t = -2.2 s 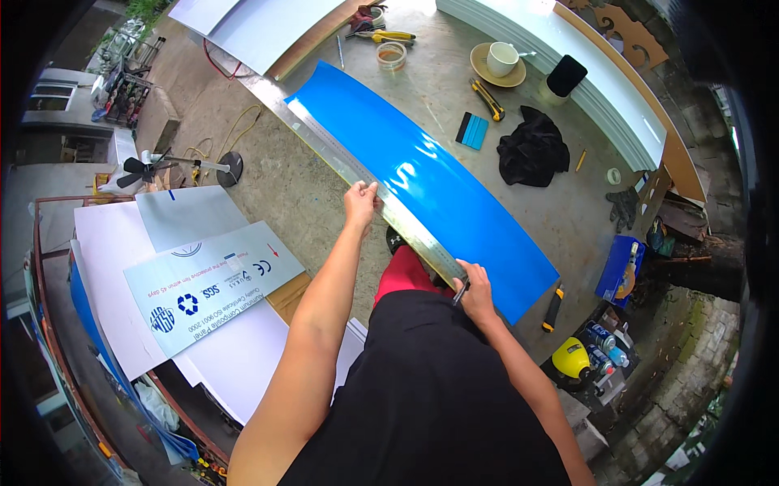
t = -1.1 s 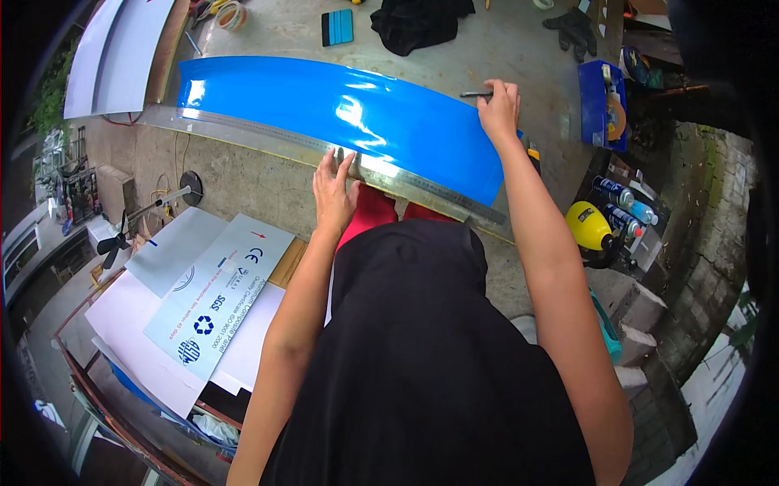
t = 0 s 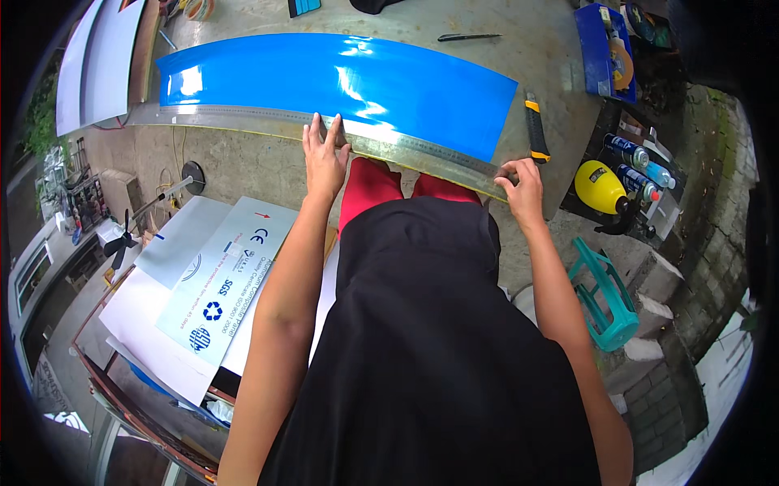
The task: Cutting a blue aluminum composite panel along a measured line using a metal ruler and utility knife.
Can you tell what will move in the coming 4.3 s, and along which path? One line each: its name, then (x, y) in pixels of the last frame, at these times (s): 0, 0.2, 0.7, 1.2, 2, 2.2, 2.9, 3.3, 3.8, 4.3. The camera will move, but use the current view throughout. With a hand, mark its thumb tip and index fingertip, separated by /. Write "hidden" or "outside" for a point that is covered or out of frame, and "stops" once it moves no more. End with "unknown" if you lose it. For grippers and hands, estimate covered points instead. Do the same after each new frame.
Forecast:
long metal ruler: (331, 125) (331, 124) (331, 125) (332, 124) (313, 120) (290, 111) (289, 107) (292, 108) stops
right hand: (498, 181)/(506, 169) (499, 181)/(506, 170) (498, 180)/(506, 170) (499, 181)/(507, 172) (502, 168)/(514, 168) (519, 173)/(530, 175) (541, 183)/(549, 180) stops

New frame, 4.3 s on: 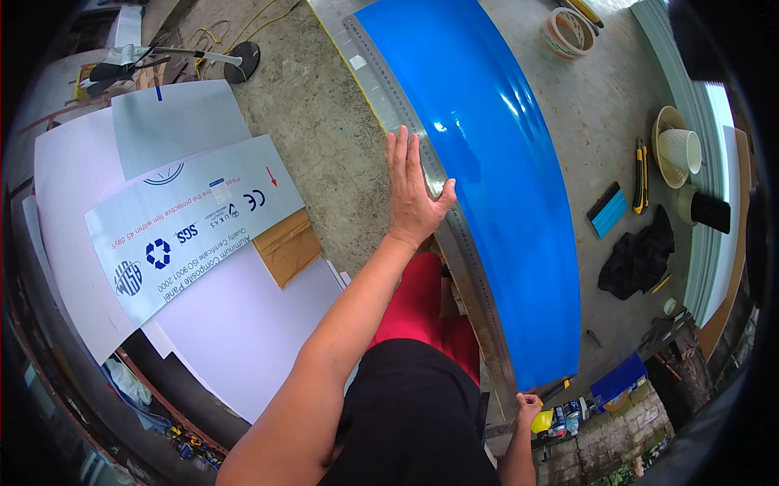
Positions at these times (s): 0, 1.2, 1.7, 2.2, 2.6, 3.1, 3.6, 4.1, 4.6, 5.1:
long metal ruler: (447, 194) (452, 194) (452, 194) (449, 200) (458, 241) (480, 287) (480, 283) stops
left hand: (455, 182)/(413, 134) (455, 182)/(414, 133) (456, 183)/(416, 133) (456, 185)/(409, 131) (458, 293)/(464, 255) (456, 301)/(466, 261) (447, 302)/(468, 264) (447, 304)/(471, 268) stops
right hand: (517, 395)/(523, 397) (518, 396)/(524, 398) (518, 396)/(524, 397) (515, 388)/(520, 391) (504, 380)/(515, 378) (504, 380)/(515, 379) (505, 379)/(515, 378) (504, 379)/(515, 379) (507, 379)/(516, 378) (511, 370)/(515, 373)

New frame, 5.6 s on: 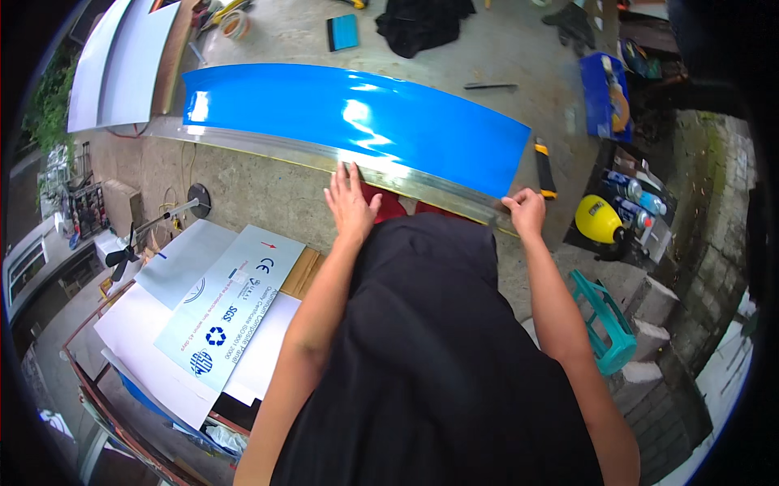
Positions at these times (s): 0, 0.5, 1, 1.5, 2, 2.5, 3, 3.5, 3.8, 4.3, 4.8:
long metal ruler: (341, 153) (344, 149) (349, 149) (350, 151) (349, 151) (359, 158) (344, 160) (342, 157) (345, 146) stops
black-handled utility knife with yellow ends: (544, 169) (544, 169) (544, 169) (544, 169) (544, 169) (544, 169) (544, 169) (544, 169) (544, 169) (552, 168) (473, 91)
left hand: (378, 197)/(351, 161) (270, 143)/(237, 145) (276, 138)/(244, 135) (277, 139)/(245, 135) (275, 139)/(243, 135) (271, 141)/(241, 137) (362, 199)/(337, 174) (353, 217)/(336, 197) (342, 228)/(325, 211) (320, 211)/(297, 203) (249, 147)/(222, 148)
right hand: (504, 202)/(516, 205) (535, 214)/(546, 217) (551, 221)/(559, 221) (554, 224)/(561, 223) (553, 223)/(559, 223) (537, 217)/(546, 220) (506, 206)/(519, 208) (500, 202)/(514, 205) (510, 196)/(526, 191) (548, 183)/(563, 166) (486, 107)/(494, 87)

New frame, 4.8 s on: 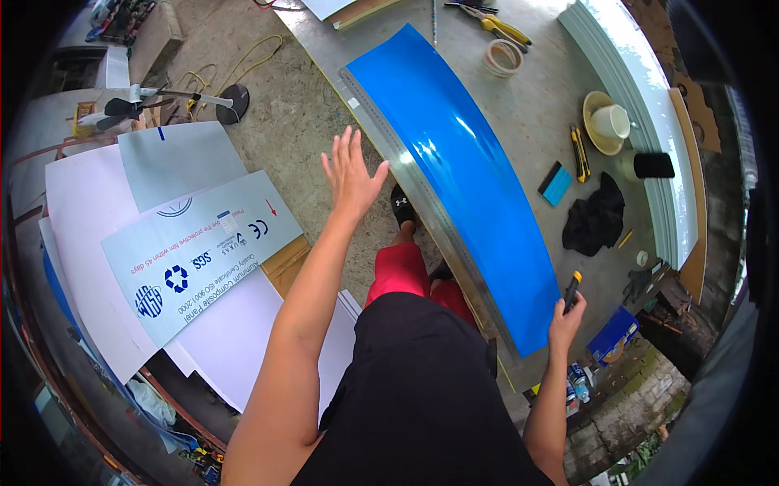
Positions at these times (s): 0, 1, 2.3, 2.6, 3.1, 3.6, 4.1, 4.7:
black-handled utility knife with yellow ends: (571, 294) (456, 157) (450, 150) (450, 161) (385, 106) (376, 102) stops
left hand: (386, 164)/(355, 132) (393, 145)/(363, 99) stops
right hand: (564, 302)/(577, 293) (462, 184)/(472, 153) (444, 175)/(460, 152) (448, 183)/(461, 168) (398, 132)/(400, 103) (392, 125)/(389, 96) stops

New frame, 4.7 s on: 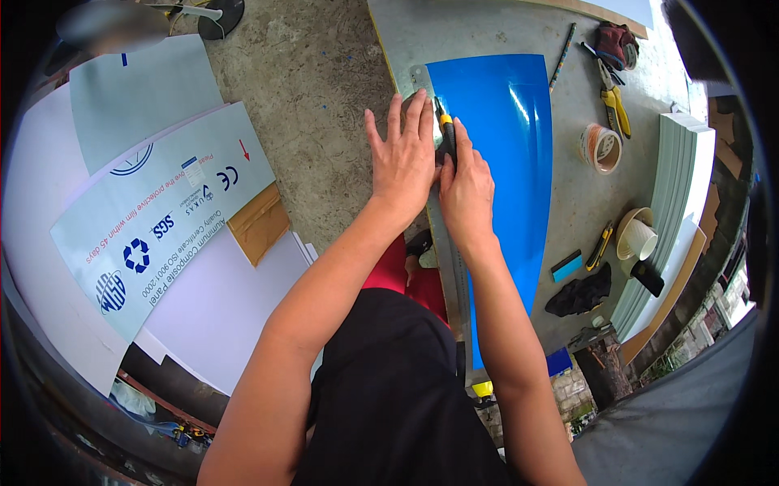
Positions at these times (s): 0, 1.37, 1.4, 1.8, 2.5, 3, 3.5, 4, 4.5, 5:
long metal ruler: (454, 225) (456, 227) (456, 230) (463, 244) (458, 253) (457, 252) (459, 262) (456, 259) (459, 269) (462, 280)
black-handled utility knife with yellow ends: (448, 137) (465, 239) (465, 240) (463, 237) (463, 233) (468, 282) (468, 281) (468, 283) (470, 316) (471, 316)
left hand: (436, 156)/(426, 102) (436, 154)/(423, 88) (436, 153)/(423, 88) (442, 185)/(430, 137) (449, 245)/(449, 211) (451, 250)/(445, 201) (457, 291)/(453, 268) (456, 298)/(460, 275) unknown
right hand: (449, 162)/(461, 121) (465, 257)/(477, 226) (465, 260)/(477, 229) (462, 254)/(476, 225) (463, 252)/(474, 224) (467, 296)/(479, 273) (468, 296)/(477, 273) (468, 294)/(476, 274) (468, 325)/(478, 308) (469, 326)/(479, 309)

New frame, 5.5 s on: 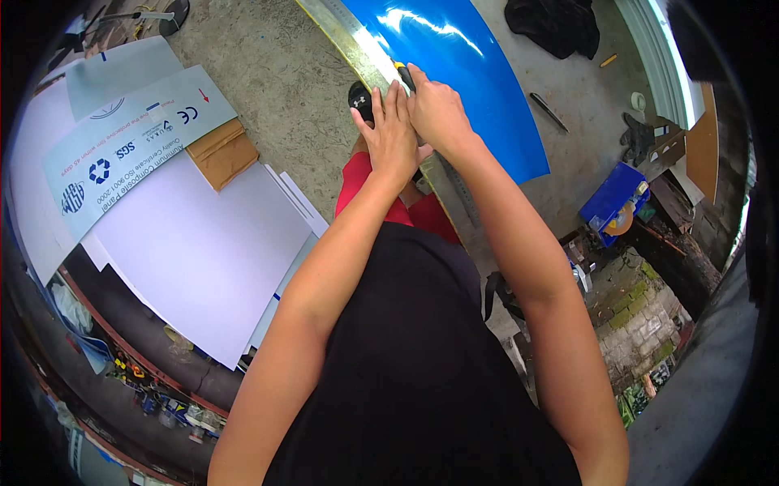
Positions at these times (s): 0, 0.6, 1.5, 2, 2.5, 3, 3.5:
long metal ruler: (363, 39) (368, 43) (377, 58) stops
black-handled utility knife with yellow ends: (407, 79) (452, 149) (465, 187) (469, 195) (478, 212) (480, 218) (515, 220)
left hand: (431, 146)/(400, 87) (428, 141)/(396, 82) (440, 164)/(415, 107) (439, 167)/(413, 110) unknown
right hand: (411, 95)/(413, 67) (457, 166)/(456, 135) (471, 203)/(472, 174) (475, 212)/(476, 183) (482, 230)/(485, 199) (485, 235)/(487, 204) (505, 232)/(522, 206)

